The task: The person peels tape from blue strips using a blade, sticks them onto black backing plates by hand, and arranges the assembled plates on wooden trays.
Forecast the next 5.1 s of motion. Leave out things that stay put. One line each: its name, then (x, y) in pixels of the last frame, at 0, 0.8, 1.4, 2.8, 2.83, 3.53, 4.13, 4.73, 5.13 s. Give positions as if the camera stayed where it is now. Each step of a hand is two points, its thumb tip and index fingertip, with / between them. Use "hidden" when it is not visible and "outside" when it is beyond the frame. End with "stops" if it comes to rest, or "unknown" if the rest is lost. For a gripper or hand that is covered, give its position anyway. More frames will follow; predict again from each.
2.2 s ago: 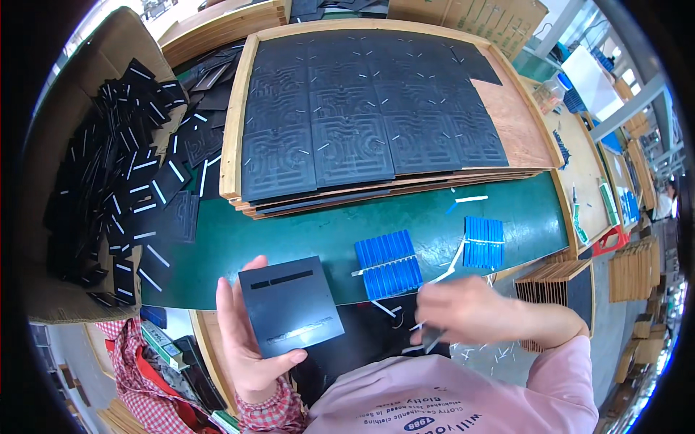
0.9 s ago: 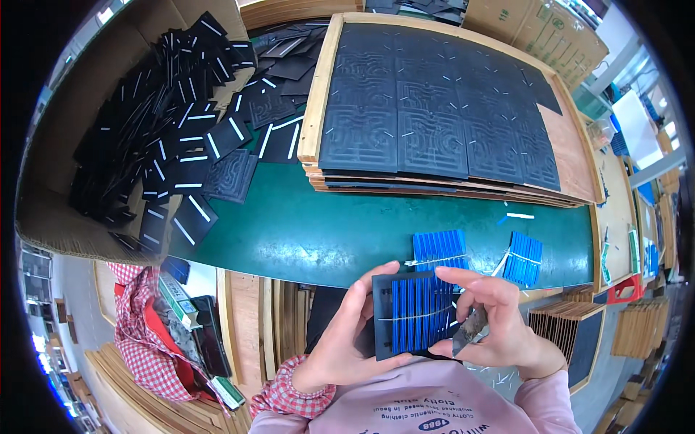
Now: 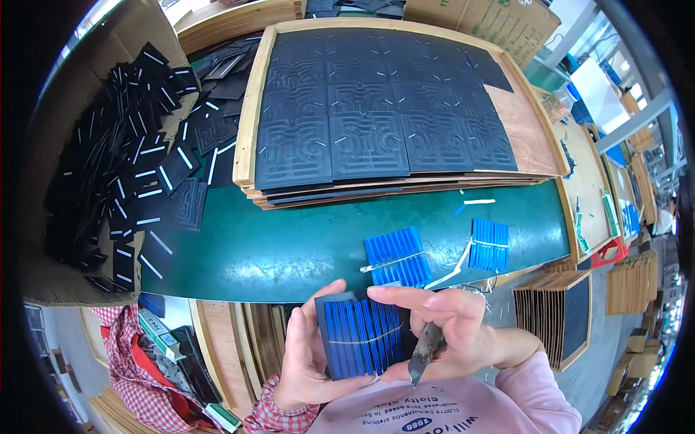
metal blade: (425, 352) (452, 312) (417, 296) hidden hidden (511, 98) (505, 165) (461, 309) (422, 307)
black backing plate: (356, 334) (357, 337) (381, 345) (468, 339) (495, 308) (497, 106) (505, 98) stops
black backing plate: (155, 254) (155, 254) (155, 254) (155, 254) (155, 254) (153, 279) (211, 290) (380, 344) (389, 353)
blue solar cell strips: (363, 337) (357, 338) (380, 344) (471, 331) (496, 303) hidden hidden hidden hidden
left hand: (380, 382)/(296, 295) (373, 386)/(285, 306) (390, 383)/(382, 360) (298, 310)/(279, 256) (240, 272)/(207, 228) (138, 285)/(125, 264) (231, 325)/(229, 326) (348, 415)/(283, 265) (388, 379)/(335, 305)
right hand: (394, 374)/(416, 300) (415, 331)/(411, 298) (391, 345)/(403, 268) (506, 362)/(458, 314) (521, 339)/(478, 274) (511, 123)/(493, 88) (508, 202)/(496, 189) (411, 339)/(415, 332) (415, 314)/(419, 278)

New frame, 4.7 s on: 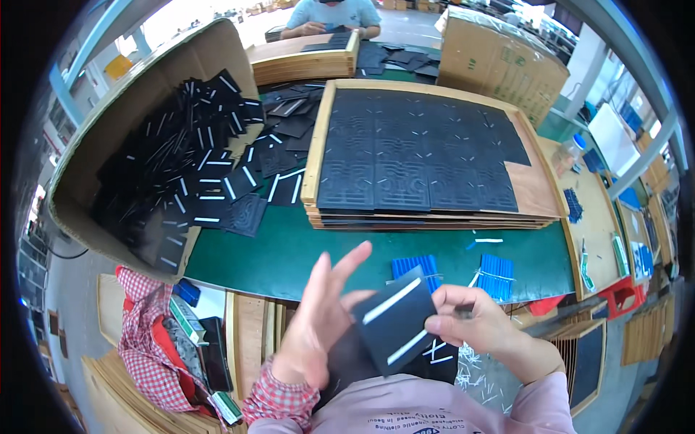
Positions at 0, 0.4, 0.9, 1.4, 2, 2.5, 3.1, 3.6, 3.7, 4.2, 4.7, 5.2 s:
metal blade: (463, 310) (432, 309) (440, 298) (445, 288) (455, 315) (440, 339) (440, 339) (438, 339) (438, 340) (433, 348) (426, 346) (453, 328)
black backing plate: (397, 321) (404, 325) (372, 306) (356, 300) (363, 309) (378, 321) (378, 321) (378, 322) (380, 322) (381, 325) (380, 326) (391, 331)
blue solar cell strips: (415, 272) (415, 272) (415, 272) (417, 277) (407, 298) (392, 322) (392, 322) (392, 323) (391, 324) (386, 328) (382, 329) (389, 337)
left hand: (364, 373)/(338, 252) (398, 373)/(369, 287) (379, 360)/(335, 269) (353, 347)/(310, 264) (374, 355)/(328, 280) (393, 365)/(358, 287) unknown
right hand: (422, 331)/(425, 327) (426, 316)/(432, 286) (421, 370)/(422, 354) (435, 299)/(436, 257) (431, 339)/(437, 272) (414, 360)/(427, 298) (414, 362)/(424, 292) (415, 362)/(421, 291) (415, 362)/(422, 290) (402, 370)/(429, 290) (405, 367)/(425, 286) (427, 346)/(425, 343)

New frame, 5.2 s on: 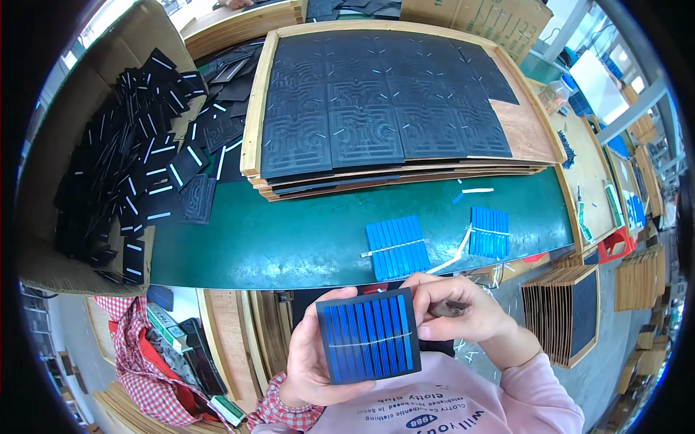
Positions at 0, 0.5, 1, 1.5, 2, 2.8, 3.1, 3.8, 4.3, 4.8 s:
metal blade: (447, 309) (434, 296) (450, 299) hidden hidden hidden hidden (455, 303) (441, 275) (428, 251)
black backing plate: (368, 335) (370, 337) (376, 310) (483, 217) (553, 135) (519, 113) (511, 113) stops
black backing plate: (186, 166) (186, 166) (186, 166) (186, 166) (196, 165) (193, 201) (240, 259) (402, 337) (397, 327) (315, 293)
blue solar cell strips: (368, 336) (370, 337) (377, 310) (484, 217) (552, 136) hidden hidden hidden hidden hidden
left hand: (379, 381)/(311, 310) (389, 372)/(370, 359) (359, 334)/(308, 296) (377, 394)/(380, 378) (205, 186)/(188, 163) (180, 225)/(177, 201) (229, 286)/(226, 243) (403, 384)/(374, 318) (397, 372)/(353, 281) (334, 344)/(254, 254)
right hand: (418, 334)/(415, 329) (397, 337)/(407, 263) (407, 309)/(419, 257) (455, 375)/(405, 356) (558, 182)/(540, 128) (537, 139)/(522, 99) (479, 217)/(460, 195) (423, 317)/(416, 307) (405, 343)/(409, 323) (416, 268)/(415, 223)

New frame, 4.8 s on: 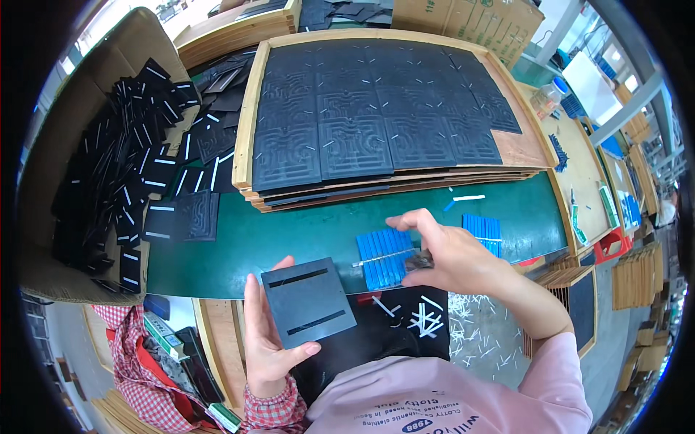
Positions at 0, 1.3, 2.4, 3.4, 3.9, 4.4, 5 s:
metal blade: (420, 260) (418, 335) (412, 360) (430, 300) (434, 315) (436, 308) (504, 205)
black backing plate: (308, 303) (353, 327) (347, 340) (359, 343) (362, 339) (373, 323) (488, 272)
blue solar cell strips: (387, 258) (371, 321) (352, 343) (360, 342) (363, 338) (374, 323) (488, 272)
left hand: (328, 352)/(249, 264) (369, 365)/(308, 287) (369, 379)/(300, 305) (372, 387)/(326, 338) (377, 378)/(361, 360) (338, 337)/(307, 292) (242, 236)/(209, 205)
right hand: (409, 277)/(407, 233) (399, 352)/(398, 268) (386, 377)/(393, 295) (401, 336)/(391, 295) (394, 336)/(402, 280) (403, 321)/(405, 273) (521, 314)/(476, 256)

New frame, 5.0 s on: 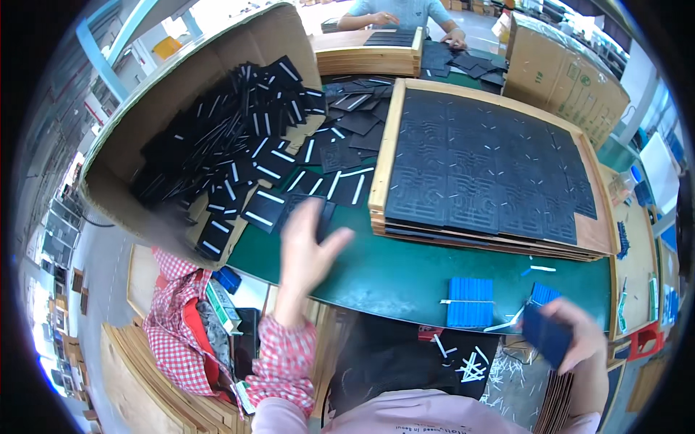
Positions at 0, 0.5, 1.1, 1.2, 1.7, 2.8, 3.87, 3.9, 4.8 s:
metal blade: (572, 281) (606, 231) (561, 305) (550, 314) (493, 354) (497, 328) (486, 367) stops
black backing plate: (546, 334) (594, 224) (592, 236) stops
black backing plate: (316, 217) (302, 221) (432, 333) (482, 356) (461, 366) (401, 312) (436, 344) stops
blue solar cell strips: (470, 303) (470, 303) (470, 303) (470, 303) (470, 303) (470, 303) (448, 347) stops
left hand: (350, 248)/(326, 211) (279, 218)/(274, 204) (406, 338)/(409, 317) (439, 368)/(438, 318) (431, 404)/(442, 330) (389, 350)/(357, 275) (426, 381)/(416, 305) stops
right hand: (561, 375)/(540, 319) (598, 255)/(595, 214) (546, 316)/(543, 284) (510, 338)/(500, 326) (476, 351)/(479, 335) (483, 337)/(492, 304) (457, 384)/(488, 316) stops

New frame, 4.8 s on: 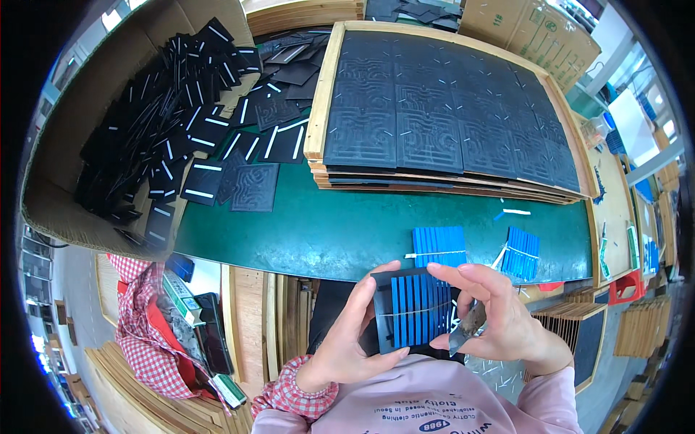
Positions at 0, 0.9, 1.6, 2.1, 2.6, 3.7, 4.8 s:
metal blade: (467, 328) (465, 344) (462, 334) (483, 312) (485, 301) hidden (182, 410)
black backing plate: (406, 311) (408, 321) (409, 322) (420, 332) (414, 328) (361, 396) (340, 254)
blue solar cell strips: (420, 309) (417, 322) (412, 322) (421, 332) (414, 328) hidden hidden
left hand: (404, 350)/(378, 270) (406, 369)/(375, 275) (403, 368)/(368, 283) (407, 379)/(382, 307) (412, 369)/(403, 354) (311, 416)/(269, 379) unknown
right hand: (443, 346)/(458, 264) (428, 361)/(458, 277) (433, 355)/(458, 277) (457, 339)/(450, 327) (442, 329)/(466, 261) (403, 387)/(366, 339) (192, 413)/(152, 396)

